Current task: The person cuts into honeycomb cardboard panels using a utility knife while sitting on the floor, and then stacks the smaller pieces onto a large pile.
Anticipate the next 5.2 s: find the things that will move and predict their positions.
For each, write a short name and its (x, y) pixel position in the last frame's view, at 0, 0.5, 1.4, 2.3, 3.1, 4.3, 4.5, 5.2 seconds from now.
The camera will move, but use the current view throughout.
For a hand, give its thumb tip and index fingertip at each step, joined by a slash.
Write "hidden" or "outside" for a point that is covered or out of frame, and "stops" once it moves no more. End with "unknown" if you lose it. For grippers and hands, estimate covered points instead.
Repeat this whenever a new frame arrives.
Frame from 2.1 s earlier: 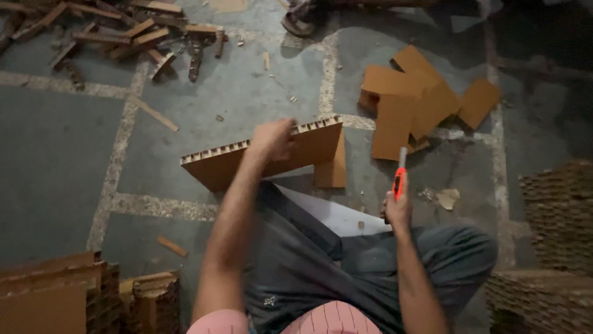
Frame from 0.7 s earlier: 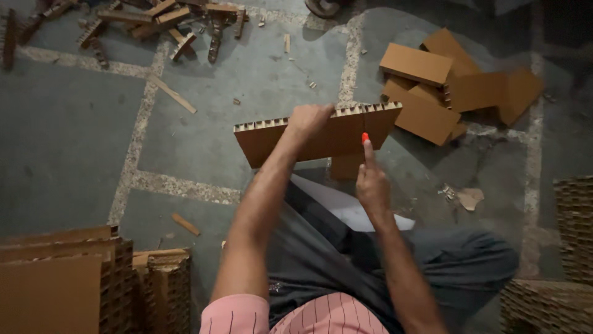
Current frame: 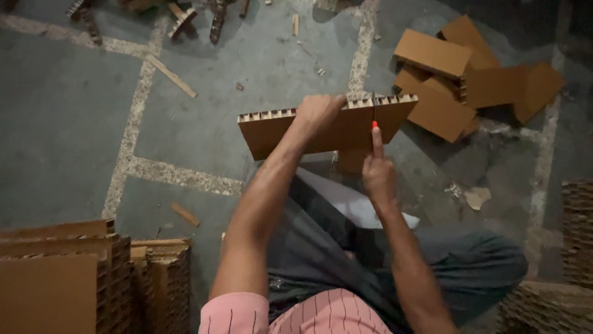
orange utility knife: (375, 129) (375, 142) (375, 161) (409, 151) (385, 161) (380, 163) stops
honeycomb cardboard panel: (326, 127) (312, 136) (307, 133) (324, 125) (334, 126) stops
left hand: (334, 107)/(340, 102) (332, 107)/(337, 100) (293, 131)/(291, 119) (309, 128)/(312, 108) (324, 112)/(325, 109) (328, 106)/(330, 100) stops
right hand: (368, 156)/(379, 127) (356, 183)/(360, 158) (368, 172)/(376, 151) (399, 156)/(411, 131) (380, 169)/(390, 147) (375, 172)/(385, 148) (375, 173)/(385, 152) (375, 175)/(383, 153)

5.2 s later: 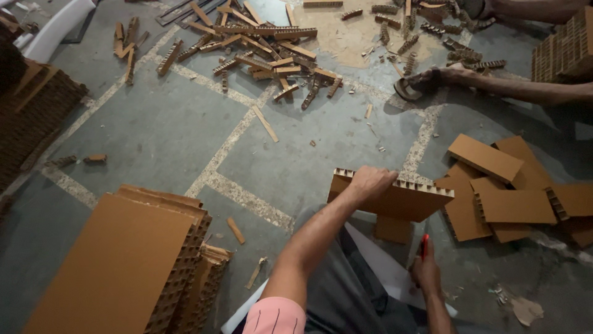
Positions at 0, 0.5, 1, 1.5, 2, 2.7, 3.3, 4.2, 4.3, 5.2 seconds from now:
orange utility knife: (425, 246) (428, 244) (427, 245) (426, 245) (441, 243) (443, 248) (440, 248) (443, 247) (446, 247) (422, 215)
left hand: (386, 181)/(389, 177) (386, 180)/(391, 173) (388, 180)/(390, 172) (386, 181)/(389, 174) (386, 182)/(388, 181) (397, 185)/(397, 184) (399, 190)/(398, 185) stops
right hand: (419, 257)/(431, 238) (421, 255)/(435, 239) (419, 255)/(439, 240) (418, 255)/(436, 240) (429, 255)/(450, 239) (432, 258)/(454, 243) (430, 259)/(453, 243) (432, 256)/(456, 242) (434, 255)/(460, 244) (412, 239)/(426, 215)

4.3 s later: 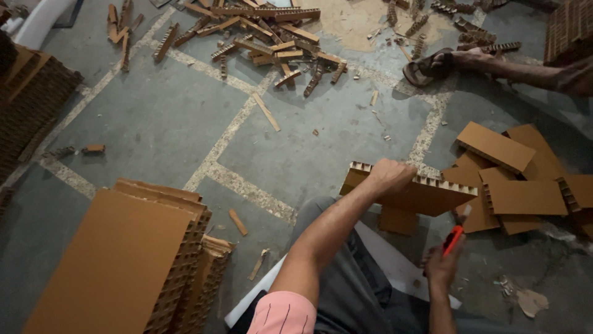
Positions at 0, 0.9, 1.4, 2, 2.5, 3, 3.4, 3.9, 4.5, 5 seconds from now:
orange utility knife: (453, 239) (435, 204) (441, 201) (444, 202) (453, 202) (438, 195) (418, 215) (462, 231) (482, 246) (432, 203)
honeycomb cardboard panel: (408, 193) (402, 191) (401, 189) (403, 187) (410, 190) (404, 192) (405, 190) (384, 188) (412, 194) (413, 192)
small cardboard piece: hidden hidden hidden hidden hidden hidden hidden (498, 256) (573, 268) (573, 268)
right hand: (440, 247)/(467, 236) (419, 232)/(434, 208) (418, 230)/(434, 204) (419, 230)/(437, 206) (429, 234)/(442, 209) (422, 224)/(438, 200) (408, 244)/(419, 220) (451, 244)/(471, 224) (459, 260)/(486, 244) (417, 230)/(431, 206)

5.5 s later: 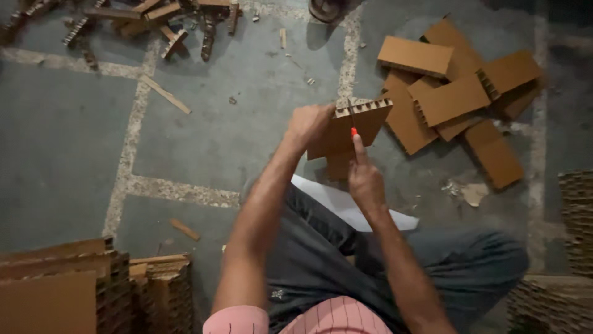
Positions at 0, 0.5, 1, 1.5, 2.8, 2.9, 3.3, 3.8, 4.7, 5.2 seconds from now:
orange utility knife: (355, 135) (346, 165) (357, 199) (349, 196) (333, 193) stops
honeycomb cardboard panel: (345, 130) (327, 131) (322, 136) (323, 128) (337, 125) (343, 126) (351, 132) (349, 128) (346, 120) (345, 113)
small cardboard piece: (409, 122) (409, 122) (409, 122) (409, 122) (409, 122) (409, 122) (409, 122) (409, 122) (409, 122) (365, 120)
small cardboard piece: (452, 100) (452, 100) (452, 100) (452, 100) (452, 100) (452, 100) (460, 106) (440, 133) (398, 122) (389, 120)
small cardboard piece: hidden (390, 109) (390, 109) (390, 109) (320, 107) (329, 99) (342, 67) (340, 63) (322, 75) hidden
small cardboard piece: (454, 128) (454, 128) (454, 128) (454, 128) (454, 128) (454, 128) (454, 128) (454, 128) (386, 133) (384, 128)
left hand: (327, 117)/(330, 112) (326, 116)/(328, 110) (310, 119)/(309, 113) (304, 114)/(301, 106) (327, 108)/(320, 97) (340, 122)/(327, 103) (347, 133)/(330, 102) (343, 128)/(324, 102) (344, 120)/(322, 96) (355, 119)/(332, 96)
right hand: (352, 161)/(358, 134) (345, 190)/(347, 174) (356, 204)/(358, 194) (350, 205)/(355, 193) (341, 143)/(350, 139) (345, 147)/(354, 136) (458, 104)/(485, 110) (443, 132)/(487, 136) (405, 127)/(405, 128) (394, 123)/(388, 123)

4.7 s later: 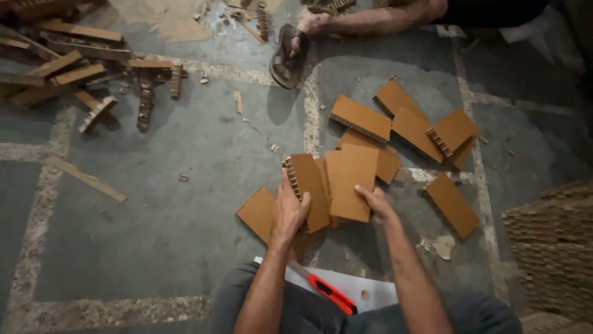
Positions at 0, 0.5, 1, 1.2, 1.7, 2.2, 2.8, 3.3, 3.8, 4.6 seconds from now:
honeycomb cardboard panel: (309, 191) (307, 183) (312, 179) (300, 164) (293, 157) (296, 160) (298, 162) (303, 166) (306, 166) (307, 172)
small cardboard piece: (361, 118) (361, 118) (361, 118) (361, 118) (361, 118) (361, 118) (352, 125) (361, 177) (355, 178) (339, 172)
small cardboard piece: (352, 181) (344, 179) (339, 174) (323, 165) hidden hidden hidden hidden hidden hidden
small cardboard piece: (451, 206) (451, 206) (451, 206) (451, 206) (456, 217) (444, 222) (370, 143) hidden hidden hidden
small cardboard piece: (380, 158) (380, 158) (380, 158) (380, 158) (380, 158) (380, 158) (380, 158) hidden hidden (352, 171)
left hand: (307, 192)/(281, 166) (319, 190)/(292, 165) (324, 194)/(307, 164) (323, 184)/(302, 157) (328, 193)/(306, 158) (331, 192)/(308, 157) (336, 191)/(309, 155) (340, 192)/(314, 155) (343, 188)/(317, 154) (346, 188)/(314, 159)
right hand: (361, 188)/(359, 186) (350, 184)/(343, 181) (350, 177)/(343, 169) (339, 175)/(332, 168) (414, 191)/(427, 179) (439, 214)/(439, 204) (352, 125)/(358, 113) (357, 180)/(367, 162) (353, 183)/(364, 152) (348, 185)/(353, 174)

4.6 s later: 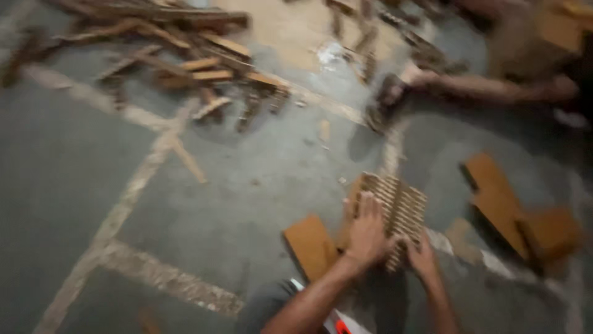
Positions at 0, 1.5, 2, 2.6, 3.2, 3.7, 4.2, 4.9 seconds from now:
honeycomb cardboard panel: (366, 212) (358, 195) (358, 193) (358, 192) (360, 194) (364, 204) (377, 220) (385, 241)
small cardboard piece: (549, 232) (504, 194) (497, 178) (510, 178) (526, 201) (431, 225) hidden hidden
small cardboard piece: (485, 176) (485, 176) (500, 185) (515, 190) (541, 206) hidden hidden hidden
small cardboard piece: (560, 238) (560, 238) (560, 238) (560, 238) (550, 212) (445, 231) hidden hidden
small cardboard piece: (503, 218) (492, 201) (499, 187) (512, 187) (536, 204) hidden hidden hidden
left hand: (404, 239)/(376, 200) (407, 247)/(382, 202) (405, 248)/(383, 202) (403, 248)/(381, 201) (405, 246)/(383, 201) (414, 239)/(393, 197) (387, 216)/(360, 209) (380, 273)/(381, 231)
right hand: (408, 236)/(416, 226) (507, 222)/(527, 205) (501, 212)/(512, 195) (504, 213)/(531, 200) (519, 229)/(572, 219) (431, 244)/(472, 223) (452, 249)/(459, 248) (446, 293)/(453, 271)

